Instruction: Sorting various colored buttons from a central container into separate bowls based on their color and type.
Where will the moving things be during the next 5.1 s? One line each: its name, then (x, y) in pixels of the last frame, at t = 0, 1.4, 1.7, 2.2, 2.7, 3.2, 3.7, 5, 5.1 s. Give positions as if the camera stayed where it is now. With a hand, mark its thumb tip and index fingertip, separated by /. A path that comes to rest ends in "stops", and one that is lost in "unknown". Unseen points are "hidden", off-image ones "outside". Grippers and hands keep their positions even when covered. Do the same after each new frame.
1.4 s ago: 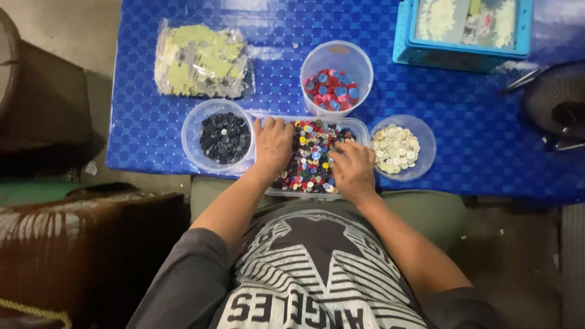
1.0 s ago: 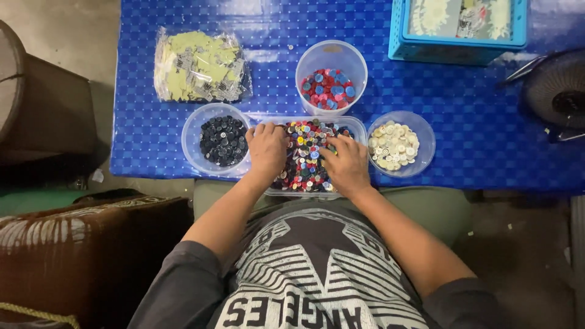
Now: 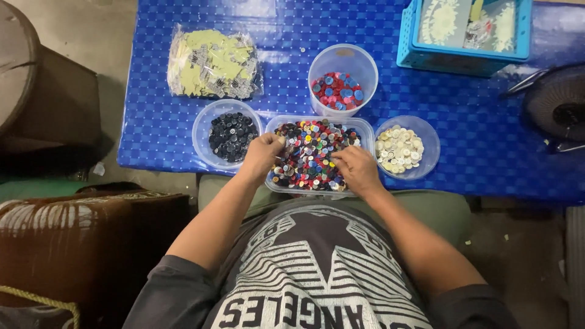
left hand: (283, 140)/(285, 145) (293, 141)/(288, 143) (286, 138)/(288, 141) (245, 141)/(245, 138) (229, 152)/(227, 147) (232, 151)/(226, 147) (322, 74)/(316, 66) (294, 164)/(293, 163) (295, 165)/(294, 163)
right hand: (334, 160)/(333, 158) (345, 159)/(347, 153) (343, 158)/(347, 153) (344, 159)/(347, 153) (345, 160)/(347, 154) (344, 159)/(347, 154) (345, 159)/(345, 152) (316, 158)/(316, 151) (319, 160)/(321, 153)

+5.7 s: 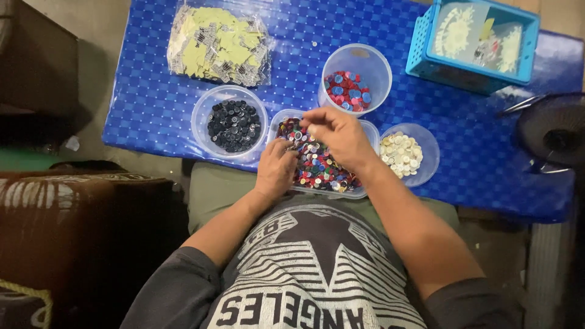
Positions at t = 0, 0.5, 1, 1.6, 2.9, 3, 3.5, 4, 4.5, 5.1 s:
left hand: (295, 157)/(295, 155) (301, 163)/(297, 163) (295, 157)/(292, 158) (232, 126)/(227, 120) (298, 159)/(297, 151) (297, 160)/(298, 151) (299, 159)/(298, 151) stops
right hand: (310, 131)/(303, 117) (353, 159)/(354, 153) (352, 159)/(353, 153) (350, 161)/(353, 157) (340, 160)/(347, 160) (340, 161)/(345, 157) (352, 161)/(357, 161) (354, 161)/(356, 159) (332, 150)/(321, 137) (356, 156)/(350, 150)

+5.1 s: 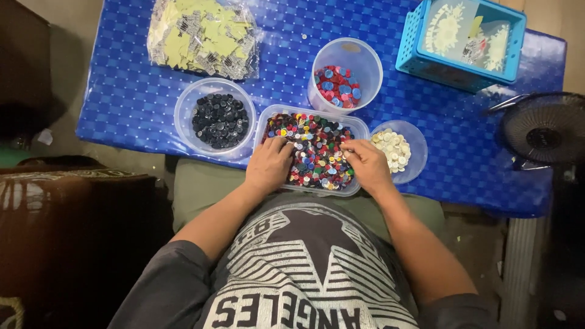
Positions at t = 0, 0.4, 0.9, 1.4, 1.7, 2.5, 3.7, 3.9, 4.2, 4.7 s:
left hand: (289, 158)/(291, 146) (289, 158)/(291, 145) (289, 157)/(291, 146) (289, 157)/(288, 157) (292, 156)/(288, 155) (324, 226)/(316, 237) (243, 160)/(240, 167) (231, 162)/(229, 169) (240, 157)/(238, 164) (251, 157)/(249, 165)
right hand: (347, 153)/(341, 147) (351, 150)/(348, 138) (332, 154)/(334, 153) (335, 157)/(331, 152) (346, 153)/(335, 147) (334, 157)/(336, 145) stops

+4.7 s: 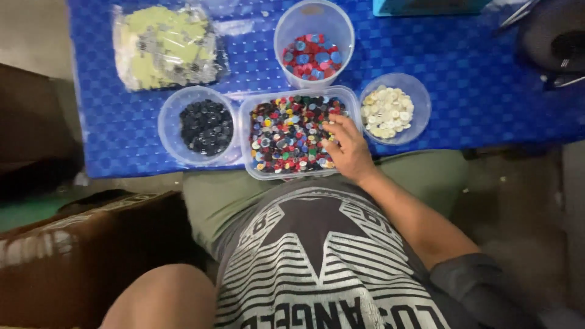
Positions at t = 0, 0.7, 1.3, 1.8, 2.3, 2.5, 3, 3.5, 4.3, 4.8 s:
black button: hidden hidden hidden hidden hidden hidden hidden (276, 139) (250, 133) hidden
left hand: (233, 163)/(233, 172) (245, 146)/(249, 157) (255, 151)/(252, 140) (276, 130)/(268, 132) (297, 133)/(296, 135) (333, 117)/(333, 112) (278, 146)/(275, 143) (277, 142)/(277, 136) (258, 136)/(261, 133) (193, 126)/(191, 129)
right hand: (323, 138)/(324, 126) (320, 138)/(321, 124) (321, 144)/(321, 130) (319, 145)/(319, 132) (315, 145)/(315, 132) stops

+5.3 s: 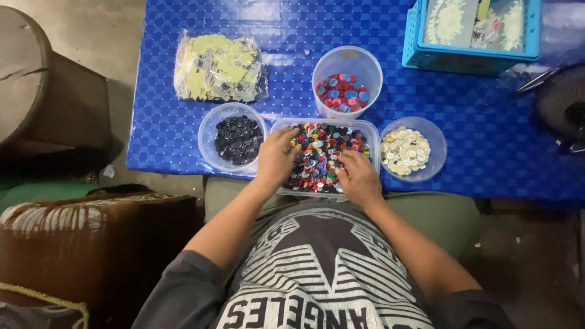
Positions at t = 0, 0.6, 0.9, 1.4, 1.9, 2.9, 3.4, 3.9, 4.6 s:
cream button: hidden hidden hidden (344, 163) (353, 160) (404, 153) hidden hidden hidden
left hand: (299, 147)/(298, 132) (303, 147)/(300, 146) (299, 147)/(300, 145) (300, 158)/(300, 157) (303, 162)/(302, 161) (301, 161)/(303, 159) (301, 164)/(302, 161) (300, 164)/(303, 161) (274, 138)/(295, 148)
right hand: (336, 168)/(338, 158) (336, 170)/(339, 156) (334, 171)/(337, 157) (344, 160)/(341, 157) (357, 155)/(350, 153) (408, 147)/(408, 146) (420, 147)/(420, 150) (379, 101)/(382, 92) (346, 162)/(346, 157)

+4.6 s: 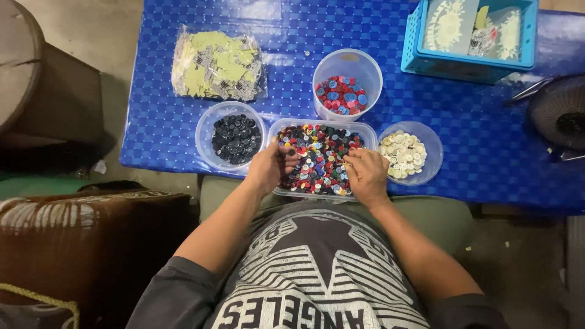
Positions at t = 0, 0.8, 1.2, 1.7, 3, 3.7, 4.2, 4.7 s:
light green button: hidden hidden (341, 162) (351, 153) hidden hidden hidden hidden
left hand: (273, 139)/(294, 149) (305, 169)/(305, 160) (304, 164)/(301, 162) (303, 164)/(303, 159) (323, 184)/(317, 161) (295, 158)/(294, 145) (305, 165)/(301, 154) (304, 161)/(299, 159)
right hand: (345, 165)/(345, 159) (333, 171)/(333, 157) (343, 167)/(344, 167) (365, 151)/(353, 152) (341, 169)/(338, 156) (335, 145)/(339, 140) (343, 157)/(346, 156) (353, 159)/(349, 160)

